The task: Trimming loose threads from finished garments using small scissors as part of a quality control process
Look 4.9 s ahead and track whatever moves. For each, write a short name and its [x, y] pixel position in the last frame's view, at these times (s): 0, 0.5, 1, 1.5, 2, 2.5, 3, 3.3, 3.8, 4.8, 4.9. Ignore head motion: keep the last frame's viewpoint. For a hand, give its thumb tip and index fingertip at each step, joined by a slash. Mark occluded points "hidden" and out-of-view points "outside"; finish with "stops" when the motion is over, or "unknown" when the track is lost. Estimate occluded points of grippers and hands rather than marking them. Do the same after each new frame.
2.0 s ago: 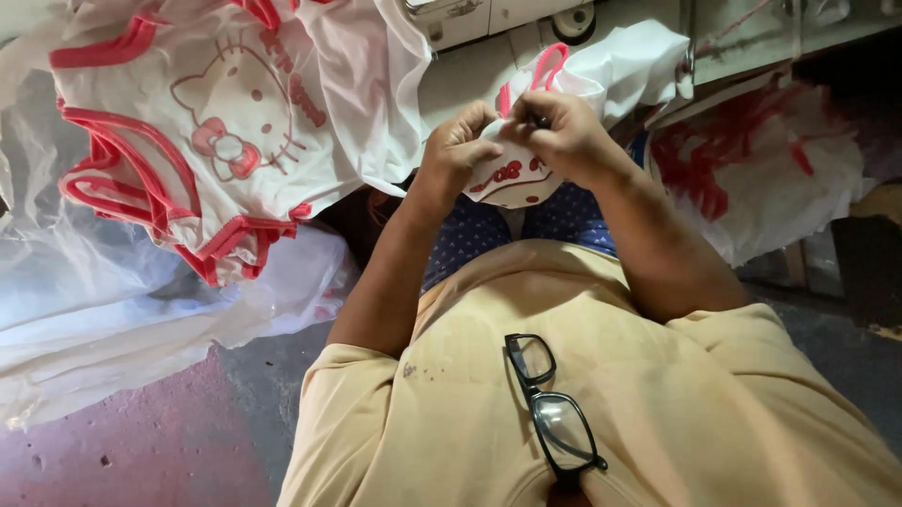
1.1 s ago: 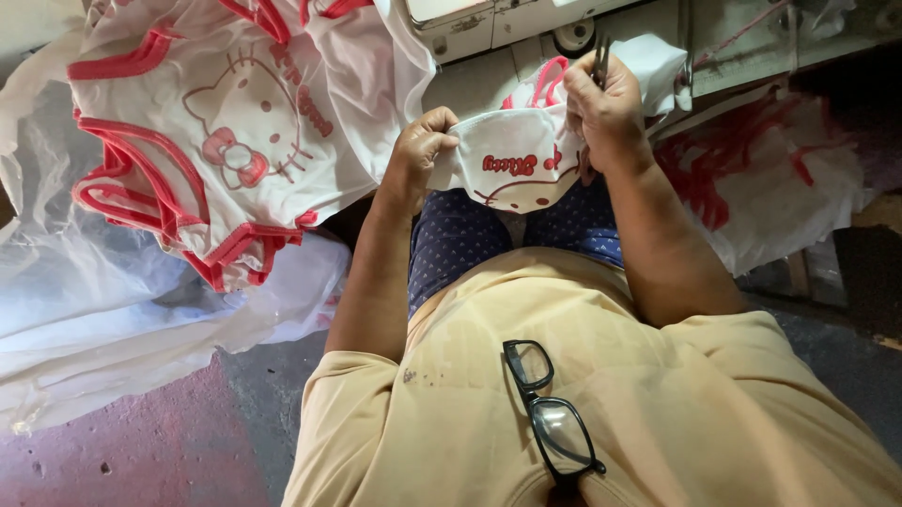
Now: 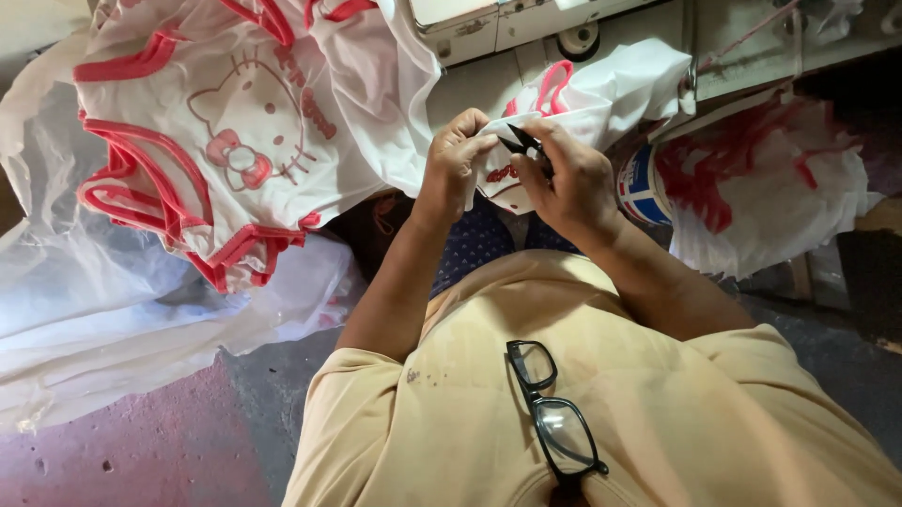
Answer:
left hand: [496, 137]/[496, 139] [496, 141]/[500, 140] [503, 148]/[504, 148] [503, 150]/[506, 151] [489, 143]/[492, 142] [497, 154]/[501, 154] [489, 151]/[492, 149] [494, 159]/[497, 156] [483, 146]/[484, 152] [489, 141]/[493, 149] [486, 138]/[493, 148]

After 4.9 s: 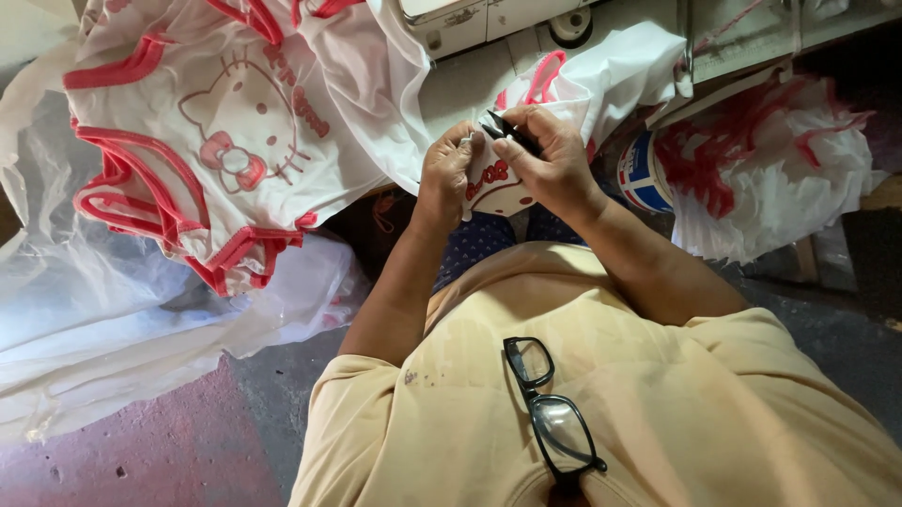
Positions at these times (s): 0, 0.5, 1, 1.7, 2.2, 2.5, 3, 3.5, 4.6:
small black thread snips: [509, 132] [511, 133] [512, 131] [500, 132] [506, 135] [515, 113] [495, 143] [493, 143] [487, 136]
left hand: [481, 132]/[488, 142] [486, 139]/[494, 146] [479, 140]/[477, 161] [488, 153]/[488, 161] [468, 151]/[476, 146] [472, 157]/[477, 156] [465, 144]/[467, 134] [464, 146]/[466, 138] [473, 148]/[480, 166]
right hand: [496, 134]/[495, 121] [494, 139]/[496, 122] [488, 142]/[494, 124] [483, 134]/[491, 132] [490, 138]/[494, 135] [504, 114]/[509, 120] [491, 151]/[486, 122] [486, 150]/[482, 124] [478, 135]/[492, 137]

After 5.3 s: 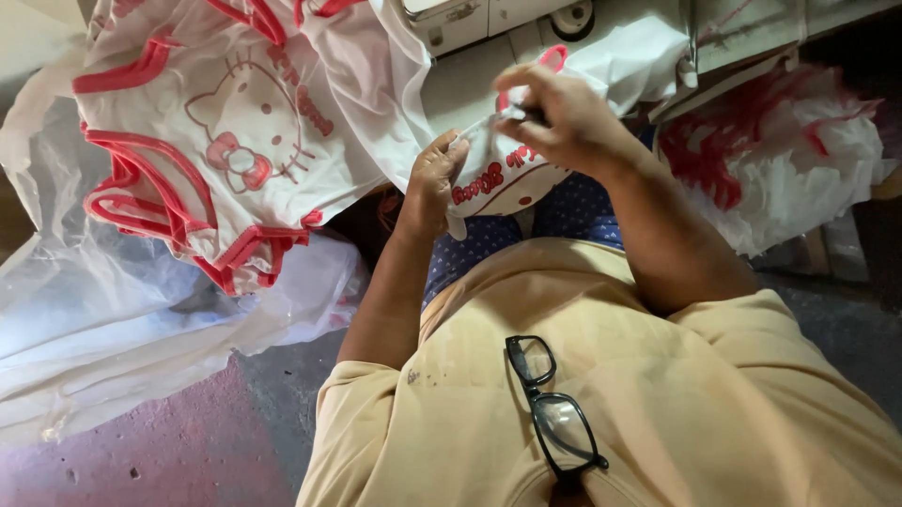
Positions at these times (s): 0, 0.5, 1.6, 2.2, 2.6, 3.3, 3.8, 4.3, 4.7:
white Hello Kitty top with red trim: [552, 120] [540, 122] [546, 110] [546, 119] [543, 120] [539, 130] [539, 133] [539, 138] [552, 122]
small black thread snips: [524, 111] [576, 69] [499, 112] [504, 110] [513, 91] [553, 72] [588, 54] [555, 104] [535, 110]
left hand: [467, 141]/[476, 149] [436, 138]/[445, 130] [435, 138]/[439, 132] [443, 153]/[453, 138] [465, 149]/[479, 158] [459, 154]/[470, 169] [457, 151]/[458, 172] [446, 154]/[433, 175] [471, 151]/[477, 165]
right hand: [504, 121]/[508, 104] [555, 64]/[559, 88] [497, 124]/[497, 101] [477, 125]/[470, 99] [504, 82]/[508, 93] [570, 42]/[563, 52] [555, 75]/[569, 86] [523, 114]/[536, 128] [498, 131]/[509, 136]

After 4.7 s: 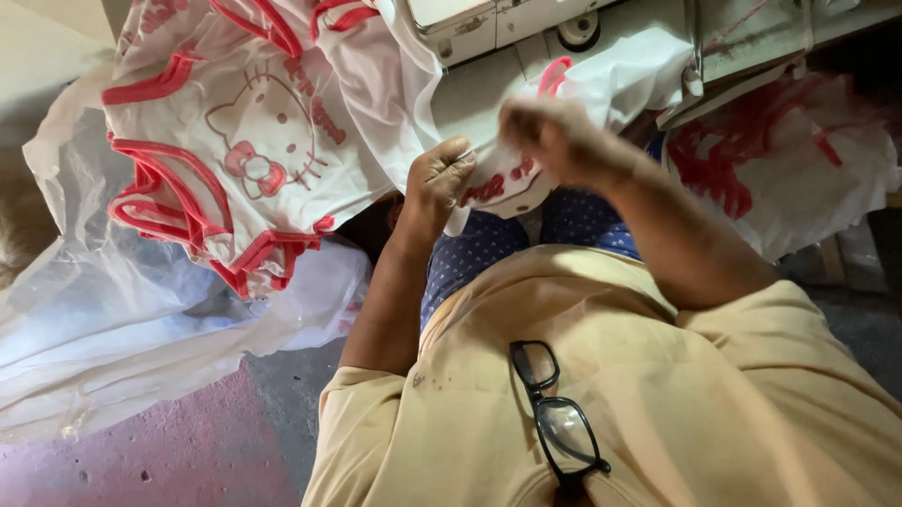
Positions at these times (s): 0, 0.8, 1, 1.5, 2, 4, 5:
white Hello Kitty top with red trim: [552, 127] [540, 133] [539, 134] [530, 137] [537, 137] [541, 132] [544, 139]
small black thread snips: [536, 114] [495, 126] [491, 125] [517, 112] hidden hidden [629, 43]
left hand: [473, 156]/[479, 169] [446, 155]/[440, 179] [447, 161]/[429, 186] [456, 157]/[439, 180] [436, 155]/[425, 179] [430, 149]/[427, 112] [455, 149]/[444, 169]
right hand: [500, 135]/[510, 140] [467, 143]/[455, 108] [467, 126]/[477, 135] [486, 120]/[499, 130] outside/[615, 24] unknown

